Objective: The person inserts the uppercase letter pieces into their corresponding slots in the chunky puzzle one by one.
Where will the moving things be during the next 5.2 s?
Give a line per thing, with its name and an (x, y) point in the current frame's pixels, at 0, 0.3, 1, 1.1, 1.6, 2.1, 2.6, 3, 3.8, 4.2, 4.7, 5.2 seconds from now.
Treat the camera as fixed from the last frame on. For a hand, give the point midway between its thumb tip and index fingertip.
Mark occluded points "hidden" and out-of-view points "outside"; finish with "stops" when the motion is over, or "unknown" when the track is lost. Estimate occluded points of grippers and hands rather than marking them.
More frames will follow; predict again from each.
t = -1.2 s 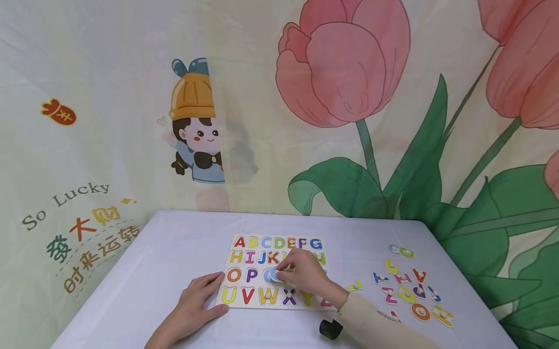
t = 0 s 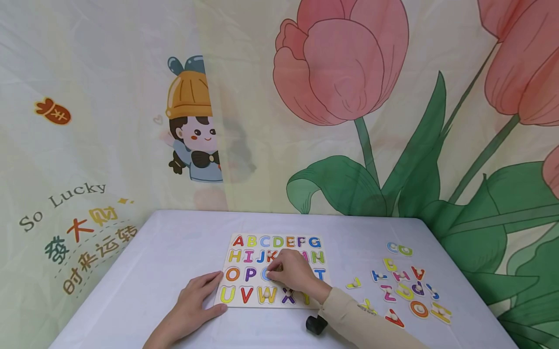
yellow letter L piece: (354, 285) (354, 285) (354, 285) (354, 285) (354, 285) (352, 283) (353, 283) (353, 281) (342, 277) (304, 259) (287, 256) (286, 257)
right hand: (264, 275) (264, 275) (329, 277) (340, 278) (353, 287) (351, 287) (349, 284) (348, 284) (338, 277) (303, 262) (284, 256) (281, 257)

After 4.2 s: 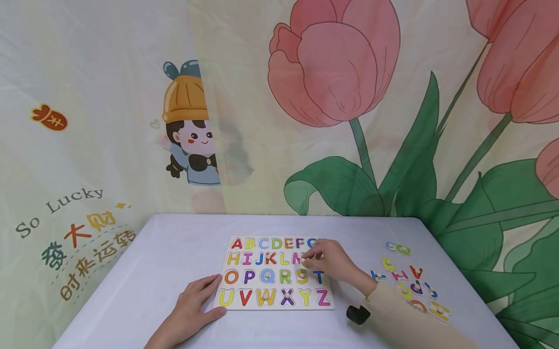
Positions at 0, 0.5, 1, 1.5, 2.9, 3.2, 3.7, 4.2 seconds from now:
yellow letter L piece: (302, 260) (285, 257) stops
blue letter T piece: (377, 276) (377, 276) (377, 276) (377, 276) (377, 276) (376, 275) (376, 275) (357, 269)
right hand: (301, 263) (282, 258) (279, 259) (278, 260) (373, 274) (377, 277) (376, 277) (355, 272)

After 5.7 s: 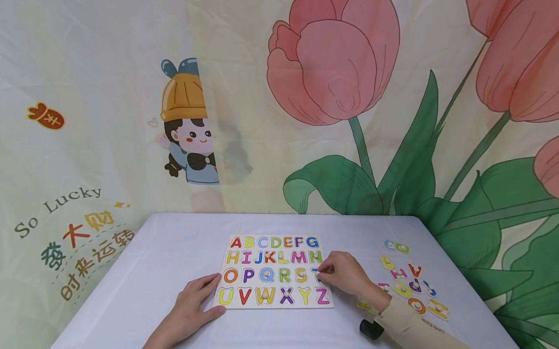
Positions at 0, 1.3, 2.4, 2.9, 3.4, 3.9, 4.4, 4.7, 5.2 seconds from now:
yellow letter Y piece: (364, 306) (366, 305) (347, 296) (309, 293) (303, 295) stops
right hand: (315, 277) (364, 307) (345, 299) (310, 295) (301, 298) (301, 299) (301, 298) (309, 294) (361, 286)

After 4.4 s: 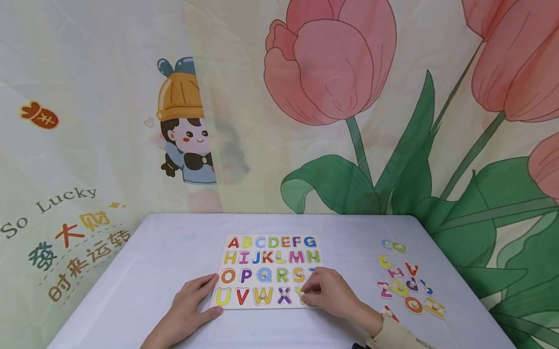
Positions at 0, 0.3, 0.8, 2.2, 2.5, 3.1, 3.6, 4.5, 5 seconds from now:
pink letter Z piece: (384, 290) (384, 290) hidden (374, 288) (369, 285) (370, 286) (370, 286) (352, 288) (330, 290)
right hand: (299, 298) (306, 294) (358, 285) (374, 288) (369, 289) (370, 290) (369, 290) (349, 290) (327, 292)

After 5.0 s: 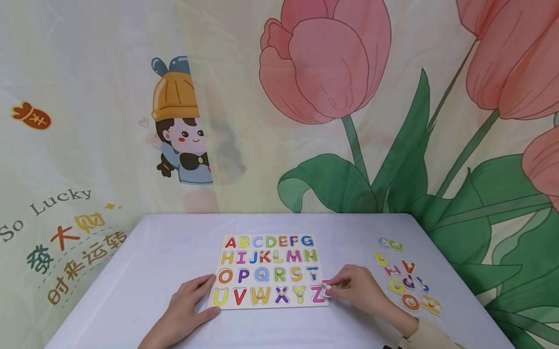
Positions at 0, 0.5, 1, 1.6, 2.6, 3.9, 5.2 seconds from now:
pink letter Z piece: (328, 289) (319, 293) stops
yellow letter U piece: (396, 286) (396, 286) (396, 286) (396, 286) hidden (396, 285) (309, 282)
right hand: (325, 290) (316, 294) (313, 297) (311, 297) (357, 286) (395, 287) (307, 284)

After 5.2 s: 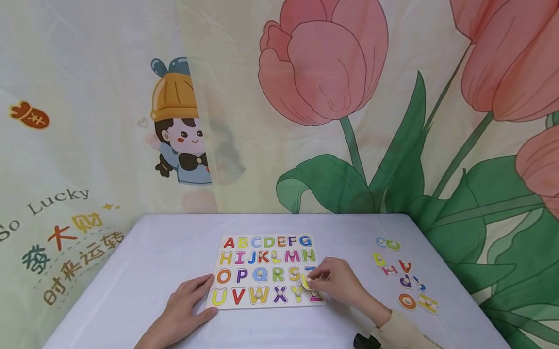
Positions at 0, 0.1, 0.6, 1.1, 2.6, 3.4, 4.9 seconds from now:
yellow letter U piece: (307, 281) (297, 282) (262, 287) (230, 293) (218, 296) stops
right hand: (305, 284) (296, 284) (259, 288) (228, 294) (212, 297) (212, 297) (370, 249)

